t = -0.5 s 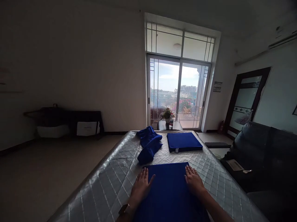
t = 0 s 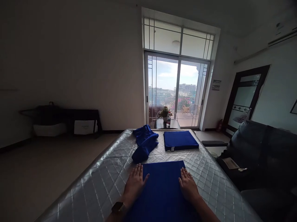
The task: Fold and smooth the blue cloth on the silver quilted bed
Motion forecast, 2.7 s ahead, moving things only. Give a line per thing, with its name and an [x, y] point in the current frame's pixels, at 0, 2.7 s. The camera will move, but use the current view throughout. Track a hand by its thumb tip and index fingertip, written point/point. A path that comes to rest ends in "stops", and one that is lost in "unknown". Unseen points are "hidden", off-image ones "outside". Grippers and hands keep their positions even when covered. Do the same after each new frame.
left hand: [148, 175]/[145, 167] [144, 183]/[147, 175]
right hand: [180, 178]/[181, 170] [181, 201]/[182, 187]

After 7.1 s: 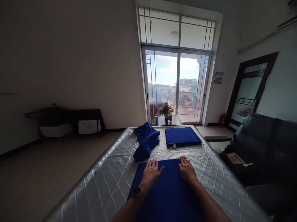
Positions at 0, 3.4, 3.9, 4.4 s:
right hand: [180, 165]/[181, 158] [189, 206]/[187, 191] [186, 195]/[184, 182] [179, 181]/[181, 170]

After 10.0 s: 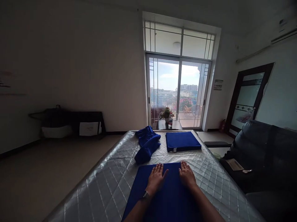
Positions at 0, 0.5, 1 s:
large folded blue cloth: [166, 192] [163, 190] [163, 185]
right hand: [180, 170]/[181, 162] [183, 166]/[182, 162] [184, 163]/[184, 161]

